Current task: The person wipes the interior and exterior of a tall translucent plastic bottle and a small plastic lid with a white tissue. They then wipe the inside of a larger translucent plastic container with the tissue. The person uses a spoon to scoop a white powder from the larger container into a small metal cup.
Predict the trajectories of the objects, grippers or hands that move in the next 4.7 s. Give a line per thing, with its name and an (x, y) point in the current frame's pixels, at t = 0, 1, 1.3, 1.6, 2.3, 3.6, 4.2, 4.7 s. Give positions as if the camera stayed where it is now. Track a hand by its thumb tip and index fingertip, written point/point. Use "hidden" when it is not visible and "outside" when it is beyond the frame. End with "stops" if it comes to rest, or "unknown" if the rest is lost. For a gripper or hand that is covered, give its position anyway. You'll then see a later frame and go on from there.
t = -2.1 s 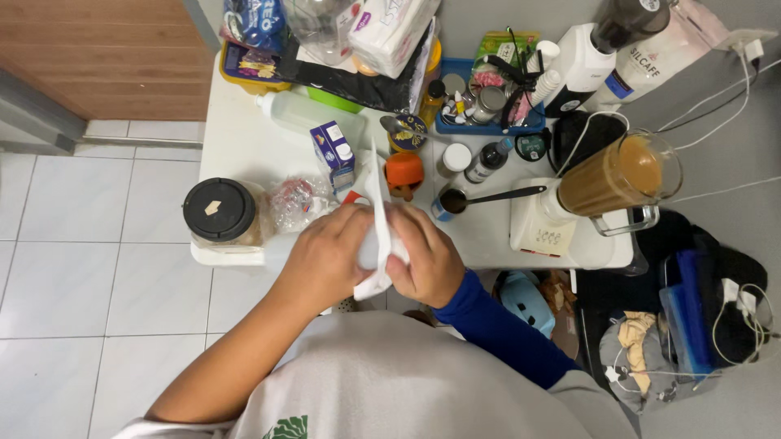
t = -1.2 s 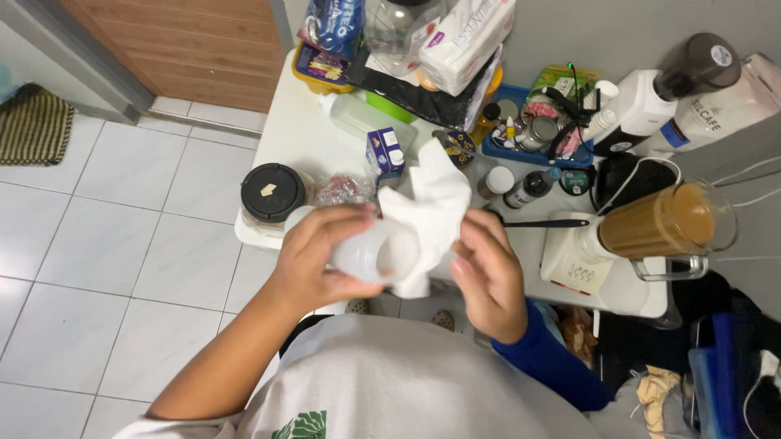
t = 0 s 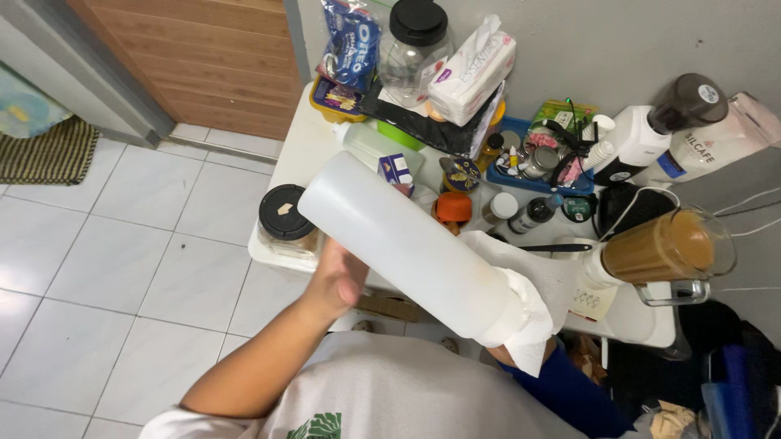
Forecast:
tall translucent plastic bottle: (409, 248) (382, 210) (398, 219) (428, 212) (438, 198) (469, 161) (456, 196) (455, 201)
white paper tissue: (532, 299) (380, 263) (446, 210) (460, 251) (495, 192) (547, 183) (508, 219) (452, 256)
left hand: (342, 289)/(385, 192) (364, 217)/(406, 217) (413, 244)/(398, 204) (435, 245)/(392, 202) (377, 258)/(360, 226) (349, 218)/(418, 186) (457, 241)/(464, 217) (449, 249)/(445, 220)
right hand: (451, 288)/(450, 279) (403, 357)/(378, 294) (435, 288)/(433, 231) (489, 239)/(462, 204) (492, 260)/(509, 214) (478, 244)/(540, 219) (486, 260)/(508, 240) (475, 281)/(463, 272)

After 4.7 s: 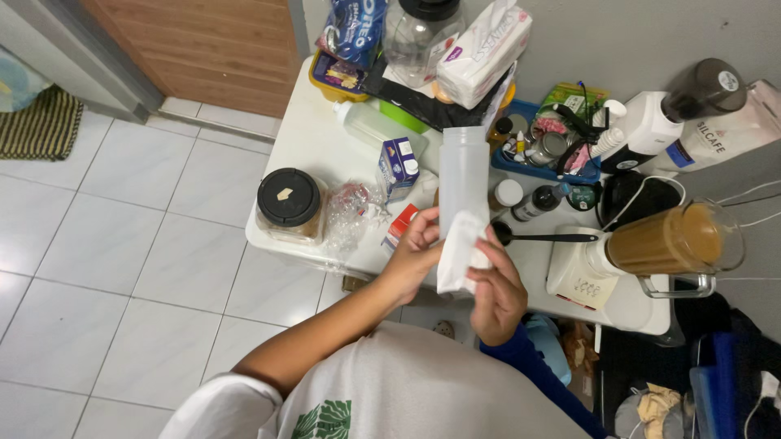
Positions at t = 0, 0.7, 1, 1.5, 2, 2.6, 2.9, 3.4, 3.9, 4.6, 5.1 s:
tall translucent plastic bottle: (464, 195) (445, 175) (459, 213) (477, 262) (466, 211) (253, 160) (265, 175) stops
white paper tissue: (459, 252) (457, 230) (505, 193) (498, 230) (457, 231) (462, 210) (452, 218) (422, 218) (409, 217) (407, 260) (445, 221)
left hand: (454, 243)/(451, 212) (437, 235)/(427, 192) (448, 266)/(436, 212) (434, 287)/(453, 263) (440, 258)/(434, 209) (281, 194)/(241, 177) (291, 205)/(247, 184) (244, 228)/(354, 182) (366, 310)/(378, 182) (391, 250)/(403, 198) (405, 233)/(421, 218)
right hand: (481, 279)/(470, 269) (446, 250)/(448, 218) (495, 211)/(491, 176) (519, 254)/(477, 203) (430, 231)/(445, 202) (491, 197)/(469, 172) (478, 202)/(453, 180) (427, 213)/(435, 161) (409, 210)/(408, 227) (396, 259)/(352, 217) (449, 225)/(428, 196)

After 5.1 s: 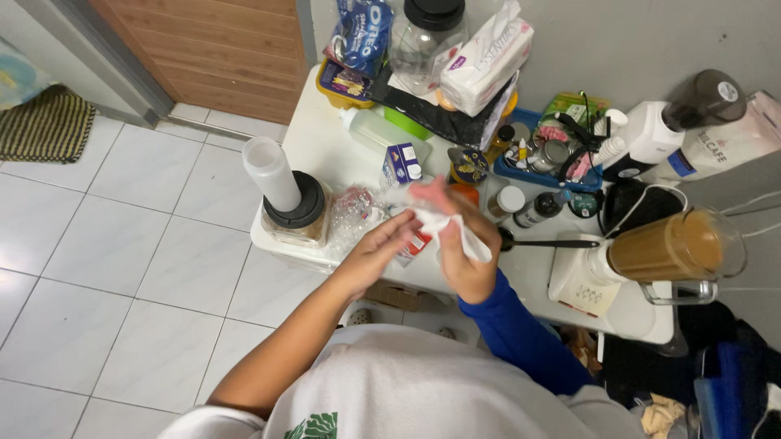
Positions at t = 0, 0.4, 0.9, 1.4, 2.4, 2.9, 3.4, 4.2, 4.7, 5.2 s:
tall translucent plastic bottle: (272, 174) (272, 174) (272, 174) (272, 174) (362, 230) (393, 241) (396, 246) (375, 253) (380, 254) (379, 267)
white paper tissue: (444, 226) (392, 231) (368, 273) (381, 243) (421, 181) (415, 201) (424, 220) (407, 215) (479, 258) (412, 259)
left hand: (405, 238)/(421, 224) (351, 248)/(414, 238) (403, 275)/(397, 194) (348, 221)/(389, 212) (358, 256)/(359, 195) (407, 269)/(379, 205) (410, 277)/(386, 215) (389, 264)/(377, 216) (380, 283)/(376, 232) (384, 296)/(375, 242)
right hand: (448, 229)/(428, 201) (381, 250)/(363, 239) (409, 233)/(399, 274) (382, 237)/(372, 195) (449, 203)/(442, 181) (439, 240)/(447, 208) (445, 244)/(430, 208) (441, 262)/(426, 225) (507, 226)/(503, 196) (423, 292)/(423, 279)

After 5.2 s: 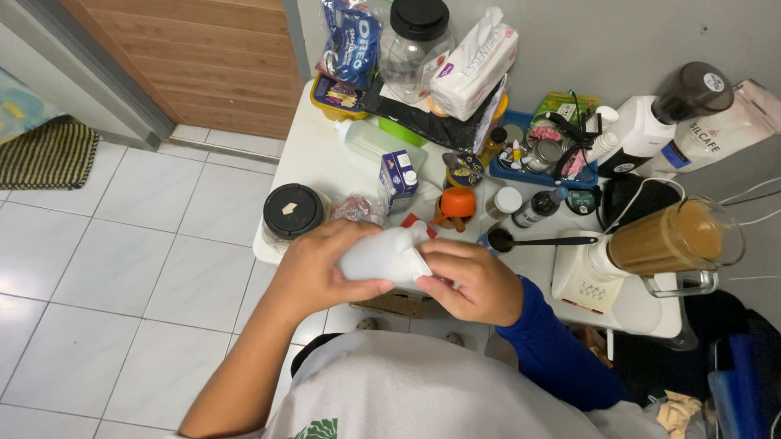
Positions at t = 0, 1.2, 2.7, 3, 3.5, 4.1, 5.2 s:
tall translucent plastic bottle: (378, 256) (378, 222) (403, 247) (390, 249) (371, 196) (401, 226) (400, 233)
white paper tissue: (411, 250) (444, 227) (435, 221) (465, 180) (401, 239) (438, 192) (414, 176)
left hand: (386, 287)/(375, 235) (411, 259)/(403, 207) (404, 296)/(397, 239) (395, 266)/(397, 223) (344, 180)/(367, 168) (375, 206)/(421, 210) (369, 220)/(411, 209)
right hand: (424, 281)/(423, 269) (463, 219)/(443, 209) (445, 238)/(440, 243) (488, 183)/(472, 188) (385, 297)/(366, 266) (442, 202)/(451, 188) (415, 273)/(407, 174)

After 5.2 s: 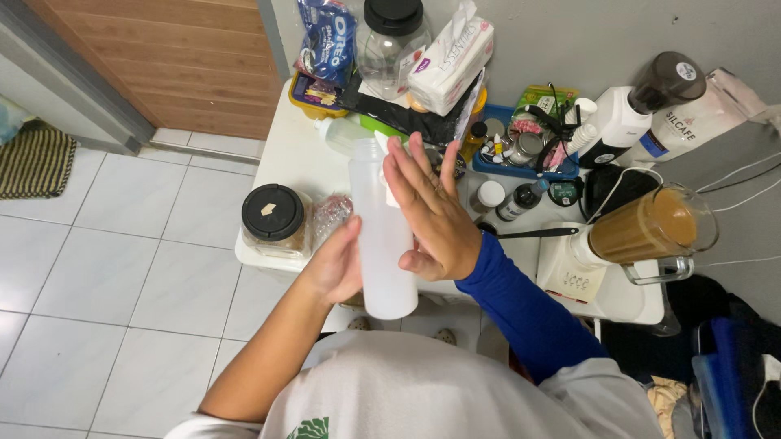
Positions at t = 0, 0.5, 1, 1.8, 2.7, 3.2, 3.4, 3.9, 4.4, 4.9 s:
tall translucent plastic bottle: (382, 229) (373, 245) (365, 238) (345, 214) (310, 196) (263, 173) (260, 187) (260, 179) stops
white paper tissue: (389, 171) (387, 174) (375, 170) (349, 268) (362, 216) (367, 195) (367, 170) (354, 202) stops
white paper tissue: hidden hidden hidden hidden hidden hidden hidden (471, 16) outside (488, 99)
left hand: (351, 218)/(395, 204) (346, 204)/(395, 205) (320, 202)/(390, 201) (315, 188)/(365, 198) (296, 179)/(289, 158) (297, 183)/(243, 159) (289, 193)/(238, 171) (288, 189)/(243, 164) (268, 194)/(200, 153) (427, 303)/(423, 290)
right hand: (397, 268)/(386, 169) (392, 274)/(377, 178) (393, 263)/(380, 163) (356, 355)/(324, 281) (350, 196)/(332, 193) (369, 179)/(361, 182) (374, 160)/(371, 158) (417, 83)/(433, 43) outside (503, 121)/(518, 113)

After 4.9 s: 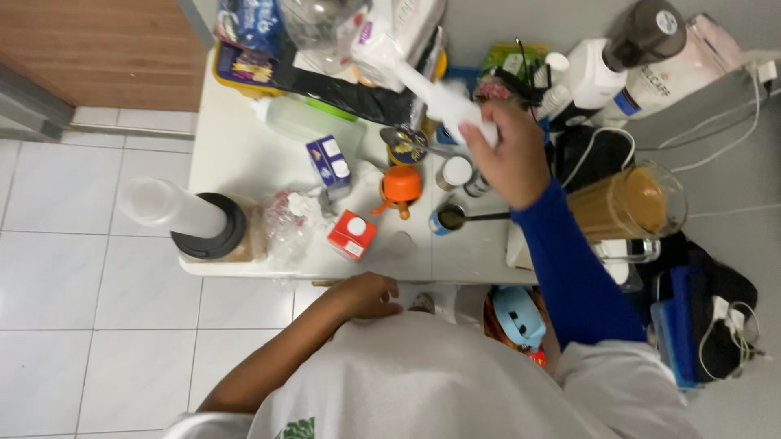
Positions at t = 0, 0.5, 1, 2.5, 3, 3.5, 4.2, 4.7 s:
white paper tissue: (442, 101) (513, 245) (462, 241) (384, 307) (367, 311) (427, 307) (401, 306) (402, 254)
small translucent plastic lid: (400, 243) (415, 251) (438, 265) (361, 297) (354, 295) (322, 323) (361, 307) (367, 330)
left hand: (396, 313)/(392, 296) (398, 259)/(397, 234) (419, 250)/(442, 248) (374, 312)/(369, 296) (358, 291)/(369, 284) (286, 293)/(360, 303) (355, 315)/(385, 284) (384, 361)/(381, 295)
right hand: (460, 125)/(476, 114) (540, 254)/(544, 254) (476, 264)/(478, 250) (386, 323)/(375, 317) (378, 343)/(368, 330) (435, 338)/(437, 329) (377, 330)/(384, 319) (386, 281)/(386, 254)

